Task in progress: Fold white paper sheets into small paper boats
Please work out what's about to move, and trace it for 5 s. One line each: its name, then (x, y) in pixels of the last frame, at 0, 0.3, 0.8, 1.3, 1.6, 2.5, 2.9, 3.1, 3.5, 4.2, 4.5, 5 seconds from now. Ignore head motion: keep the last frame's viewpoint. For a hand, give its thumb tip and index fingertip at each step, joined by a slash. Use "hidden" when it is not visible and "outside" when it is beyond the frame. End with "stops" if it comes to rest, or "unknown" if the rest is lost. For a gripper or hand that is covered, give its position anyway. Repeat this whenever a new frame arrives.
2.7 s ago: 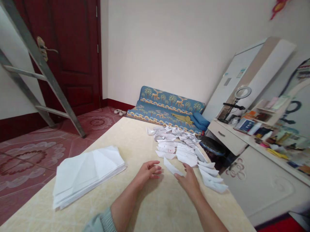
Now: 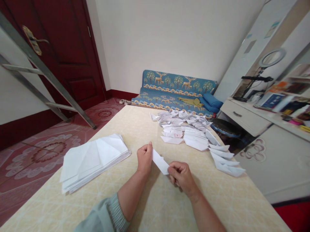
white paper boat: (160, 162) (170, 153) (181, 146) (191, 139) (199, 145) stops
white paper sheet: (94, 158) (94, 158) (94, 158) (94, 158) (94, 158) (103, 152) (101, 152) (100, 153) (152, 148) (171, 151) (170, 151) (169, 156)
left hand: (151, 143)/(150, 154) (145, 141)/(148, 150) (146, 141)/(149, 149) (147, 141)/(150, 149) (146, 142)/(150, 148) (102, 165)/(111, 147) (100, 162)/(111, 150) (97, 158)/(108, 150) (145, 141)/(145, 139) (157, 152)/(151, 140) (163, 162)/(162, 149) (162, 157)/(162, 157)
right hand: (168, 168)/(169, 177) (180, 160)/(178, 163) unknown

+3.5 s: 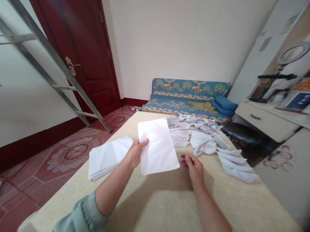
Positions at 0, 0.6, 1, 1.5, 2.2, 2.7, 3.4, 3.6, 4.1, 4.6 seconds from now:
white paper sheet: (157, 146) (175, 150) (173, 149) (173, 154) (171, 160) stops
left hand: (150, 140)/(151, 139) (162, 151)/(157, 141) (167, 160)/(167, 149) (167, 155)/(167, 156) (163, 152)/(164, 153) (160, 150)/(162, 150) (160, 150)/(162, 152) stops
right hand: (187, 156)/(184, 155) (181, 161)/(179, 154) (178, 159)/(178, 156) (179, 159)/(178, 157) (183, 158)/(183, 157) (185, 158)/(184, 160) (187, 157)/(188, 156) (187, 157)/(188, 157) stops

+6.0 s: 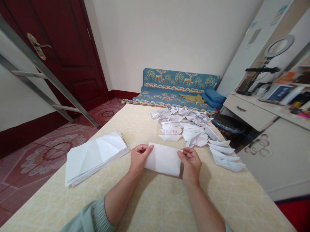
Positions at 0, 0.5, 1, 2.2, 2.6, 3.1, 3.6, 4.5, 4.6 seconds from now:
white paper sheet: (163, 159) (163, 160) (161, 166) (162, 170) (174, 159) (162, 152) (166, 185) (159, 172) (162, 163)
left hand: (152, 147)/(152, 150) (152, 147)/(149, 150) (154, 149)/(148, 144) (154, 148)/(154, 157) (164, 157)/(162, 162) (149, 144)/(149, 147) (162, 159)/(161, 161) (150, 145)/(147, 152) (145, 141)/(147, 148)
right hand: (180, 152)/(184, 150) (179, 152)/(184, 150) (175, 157)/(174, 154) (171, 156)/(176, 165) (185, 152)/(185, 159) (171, 155)/(171, 156) (176, 156)/(172, 161) (169, 164)/(170, 170) (171, 160)/(172, 164)

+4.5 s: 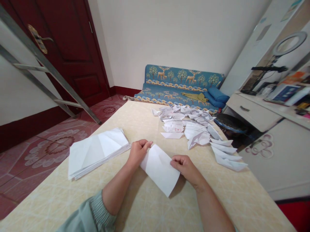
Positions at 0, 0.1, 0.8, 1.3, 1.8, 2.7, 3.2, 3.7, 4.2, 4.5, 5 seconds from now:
white paper sheet: (160, 169) (163, 160) (159, 149) (161, 147) (166, 152) (162, 144) (162, 145) (165, 145) stops
left hand: (152, 142)/(149, 149) (147, 138)/(148, 144) (158, 148)/(158, 146) (156, 145)/(155, 140) (164, 157)/(166, 152) (160, 152)/(162, 150) (163, 157)/(163, 151) (162, 152)/(161, 156) (166, 158)/(164, 153) (163, 153)/(160, 155) (164, 154)/(161, 157)
right hand: (170, 162)/(172, 167) (173, 157)/(174, 161) (175, 152)/(174, 148) (175, 161)/(168, 152) (176, 158)/(172, 153) (171, 156)/(169, 151) (174, 155)/(171, 154) (171, 156)/(172, 159) (172, 154)/(176, 161) (169, 155)/(172, 160) (171, 154)/(171, 160)

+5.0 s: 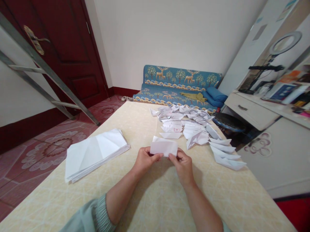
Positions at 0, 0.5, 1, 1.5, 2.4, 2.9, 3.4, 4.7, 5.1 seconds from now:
white paper sheet: (164, 147) (165, 149) (165, 152) (167, 153) (167, 154) (166, 155) (170, 161) (168, 166) (167, 161)
left hand: (163, 155)/(160, 158) (163, 154)/(161, 153) (159, 150)/(159, 152) (159, 149)/(159, 151) (160, 150)/(156, 154) (160, 151)/(155, 147) (164, 161)/(166, 159) (170, 161)/(166, 168) (166, 156)/(165, 162)
right hand: (170, 154)/(170, 160) (173, 153)/(174, 158) (176, 151)/(175, 156) (178, 151)/(179, 157) (177, 151)/(180, 157) (176, 151)/(179, 148) (180, 151)/(181, 151) (173, 154)/(177, 148) (171, 153)/(171, 156)

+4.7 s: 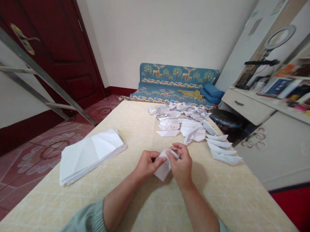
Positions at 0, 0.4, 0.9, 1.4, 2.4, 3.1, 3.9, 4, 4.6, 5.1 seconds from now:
white paper sheet: (164, 164) (163, 159) (165, 161) (160, 153) (164, 167) (164, 164) (165, 149) (164, 149) (158, 148) (161, 152)
left hand: (166, 159)/(163, 166) (163, 154)/(161, 160) (165, 156)/(163, 162) (159, 150)/(157, 153) (163, 158)/(161, 157) (157, 153)/(160, 156) (153, 145)/(153, 145) (154, 145)/(153, 145) (157, 149)/(158, 148) (153, 154)/(160, 155)
right hand: (170, 152)/(173, 146) (168, 151)/(167, 154) (178, 147)/(175, 158) (162, 153)/(161, 153) (167, 155)/(169, 158) (171, 154)/(168, 155) (173, 150)/(174, 150) (172, 150)/(174, 150) (167, 157)/(166, 154) (167, 153)/(166, 150)

